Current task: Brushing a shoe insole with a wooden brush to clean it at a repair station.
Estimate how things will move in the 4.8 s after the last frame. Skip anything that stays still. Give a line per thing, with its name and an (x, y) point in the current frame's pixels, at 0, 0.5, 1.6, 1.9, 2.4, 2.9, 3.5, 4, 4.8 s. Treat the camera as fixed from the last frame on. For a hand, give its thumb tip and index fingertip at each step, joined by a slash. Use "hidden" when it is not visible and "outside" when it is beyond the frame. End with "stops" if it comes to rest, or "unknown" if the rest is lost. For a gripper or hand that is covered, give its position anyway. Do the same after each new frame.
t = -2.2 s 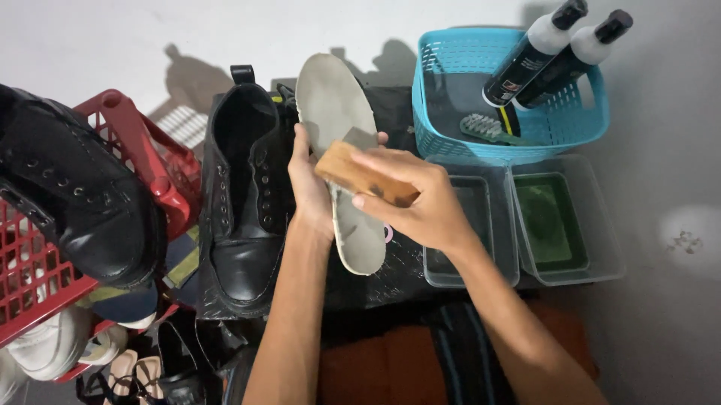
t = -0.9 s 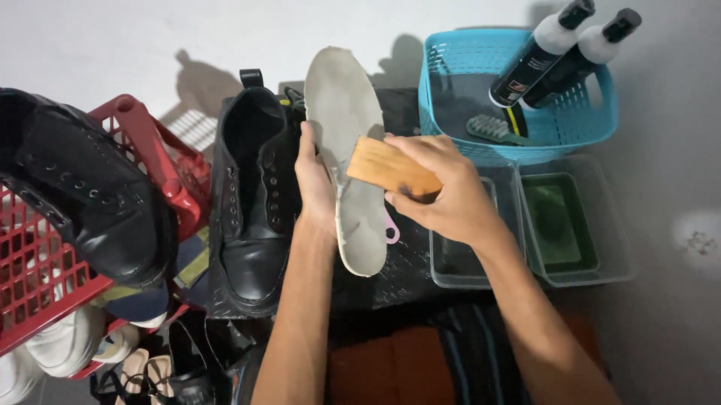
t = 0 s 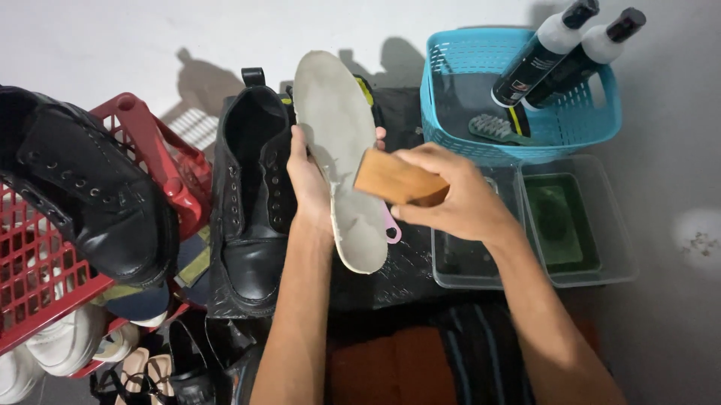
wooden brush: (401, 180) (393, 199) (389, 185) (392, 187) (394, 171) (392, 192) (388, 206) (390, 183) (394, 172)
left hand: (304, 124)/(346, 124) (307, 123)/(347, 128) (305, 114)/(347, 121) (303, 121)/(346, 125) (312, 116)/(354, 120) (312, 115)/(366, 124) (313, 114)/(360, 125) (309, 117)/(355, 121) (315, 111)/(361, 118)
right hand: (399, 221)/(389, 160) (389, 230)/(381, 169) (384, 223)/(378, 169) (392, 224)/(379, 172) (390, 196)/(390, 140) (384, 220)/(378, 165) (378, 236)/(370, 178) (377, 221)/(377, 162) (381, 201)/(389, 147)

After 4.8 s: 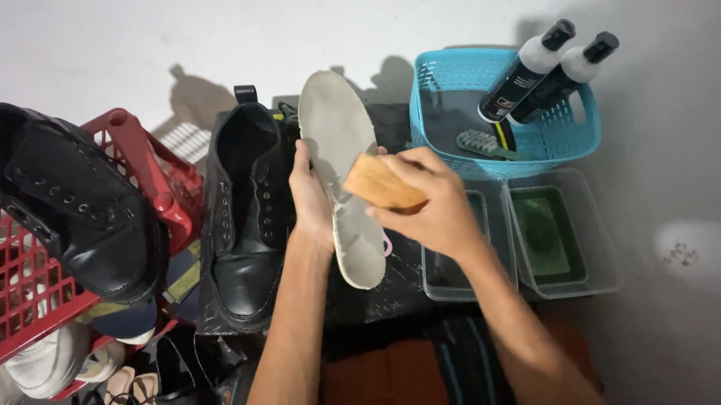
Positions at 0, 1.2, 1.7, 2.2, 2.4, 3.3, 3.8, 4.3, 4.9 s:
wooden brush: (385, 186) (385, 200) (389, 232) (384, 217) (382, 207) (386, 221) (383, 213) (385, 201) (385, 215)
right hand: (373, 214)/(381, 162) (373, 237)/(372, 186) (382, 256)/(371, 206) (375, 247)/(367, 191) (376, 237)/(370, 183) (385, 255)/(367, 193) (376, 242)/(365, 185) (379, 235)/(369, 177) (379, 245)/(364, 187)

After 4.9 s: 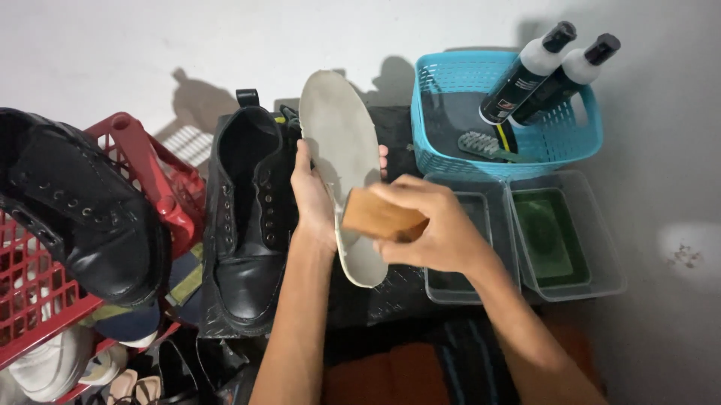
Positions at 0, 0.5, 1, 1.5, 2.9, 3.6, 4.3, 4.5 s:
wooden brush: (385, 216) (380, 219) (413, 169) (385, 198) (382, 224) (392, 188) (393, 186) (401, 178)
left hand: (307, 134)/(356, 142) (306, 134)/(354, 142) (307, 133)/(354, 139) (312, 131)/(361, 139) (314, 135)/(361, 143) (317, 122)/(362, 131) (312, 116)/(365, 126) (312, 128)/(357, 136)
right hand: (380, 246)/(365, 188) (374, 248)/(363, 196) (390, 196)/(415, 141) (376, 230)/(375, 176) (379, 252)/(367, 199) (377, 227)/(380, 174) (384, 213)/(392, 159) (392, 203)/(400, 149)

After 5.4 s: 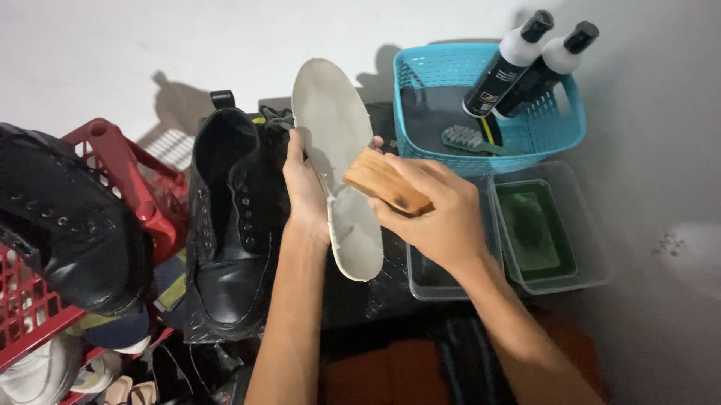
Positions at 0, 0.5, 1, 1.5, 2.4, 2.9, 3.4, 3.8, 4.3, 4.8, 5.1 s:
beige shoe insole: (342, 168) (352, 172) (356, 184) (359, 186) (343, 174) (338, 176) (338, 173) (339, 173) (341, 176) (349, 182) (337, 182)
wooden brush: (388, 183) (383, 194) (383, 201) (386, 180) (389, 216) (552, 209) (542, 213) (540, 215) (541, 193) (371, 139) (371, 186)
left hand: (303, 119)/(357, 125) (318, 119)/(370, 131) (320, 125)/(373, 143) (324, 131)/(373, 145) (305, 136)/(344, 144) (287, 139)/(360, 130) (272, 140)/(357, 129) (275, 140)/(359, 131) (287, 140)/(367, 138) (300, 140)/(354, 129) (288, 135)/(356, 130)
right hand: (374, 201)/(383, 157) (371, 215)/(369, 171) (369, 222)/(371, 171) (372, 204)/(378, 155) (382, 251)/(373, 201) (534, 220)/(545, 185) (527, 218)/(550, 197) (519, 222)/(544, 202) (522, 202)/(539, 169) (359, 162)/(374, 116) (365, 210)/(358, 157)

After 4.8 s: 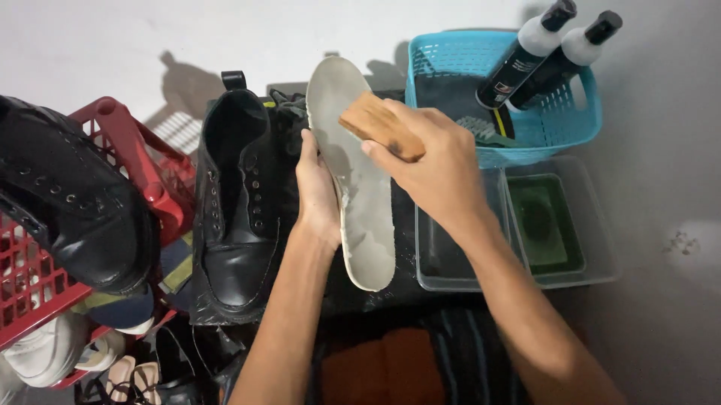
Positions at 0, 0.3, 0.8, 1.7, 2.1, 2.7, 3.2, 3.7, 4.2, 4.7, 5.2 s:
beige shoe insole: (357, 172) (344, 171) (343, 163) (346, 161) (346, 159) (344, 153) (357, 148) (360, 142) (362, 147) (356, 141) (371, 167)
wooden brush: (382, 128) (380, 176) (373, 159) (377, 183) (375, 176) (382, 191) (390, 157) (395, 154) (395, 157) (393, 157) (384, 150)
left hand: (309, 127)/(364, 117) (297, 121)/(366, 119) (296, 111)/(353, 111) (301, 117)/(365, 120) (306, 111)/(365, 116) (296, 113)/(360, 112) (312, 108)/(366, 109) (317, 103)/(375, 106) (320, 100)/(378, 106) (311, 98)/(371, 101) (337, 111)/(379, 118)
right hand: (369, 151)/(386, 104) (373, 200)/(368, 146) (368, 188)/(363, 140) (372, 214)/(361, 159) (374, 214)/(364, 155) (378, 225)/(366, 164) (380, 200)/(383, 138) (384, 200)/(386, 139) (380, 202)/(387, 139) (378, 193)/(392, 132) (372, 175)/(384, 122)

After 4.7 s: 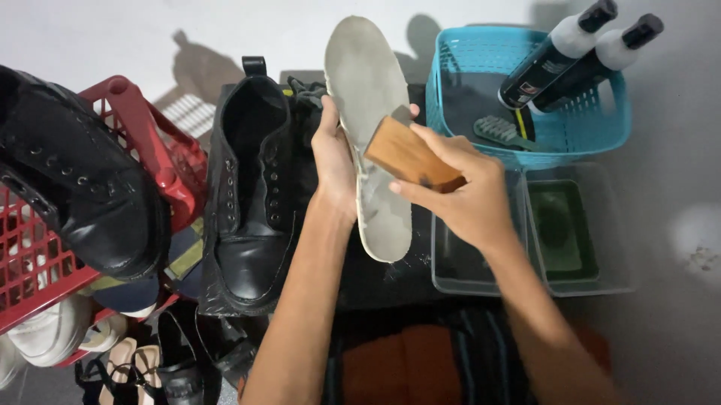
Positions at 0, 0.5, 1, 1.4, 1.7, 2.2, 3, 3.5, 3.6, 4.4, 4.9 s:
beige shoe insole: (375, 137) (387, 164) (385, 164) (384, 165) (389, 169) (388, 163) (372, 168) (362, 156) (358, 161) (354, 154) (356, 154)
wooden brush: (413, 156) (406, 148) (425, 152) (414, 161) (416, 163) (402, 157) (412, 176) (403, 172) (403, 198) (401, 182) (401, 183)
left hand: (333, 90)/(393, 97) (357, 104)/(399, 114) (354, 102)/(392, 112) (357, 95)/(399, 109) (366, 90)/(404, 100) (353, 92)/(406, 102) (335, 94)/(395, 105) (324, 84)/(378, 94) (320, 86)/(369, 96) (309, 81)/(362, 91) (312, 81)/(366, 92)
right hand: (395, 192)/(415, 131) (390, 173)/(408, 119) (404, 191)/(414, 129) (397, 194)/(410, 132) (399, 190)/(413, 130) (390, 181)/(404, 121) (400, 207)/(401, 144) (395, 214)/(392, 148) (398, 236)/(388, 173) (389, 218)/(385, 152) (391, 222)/(390, 153)

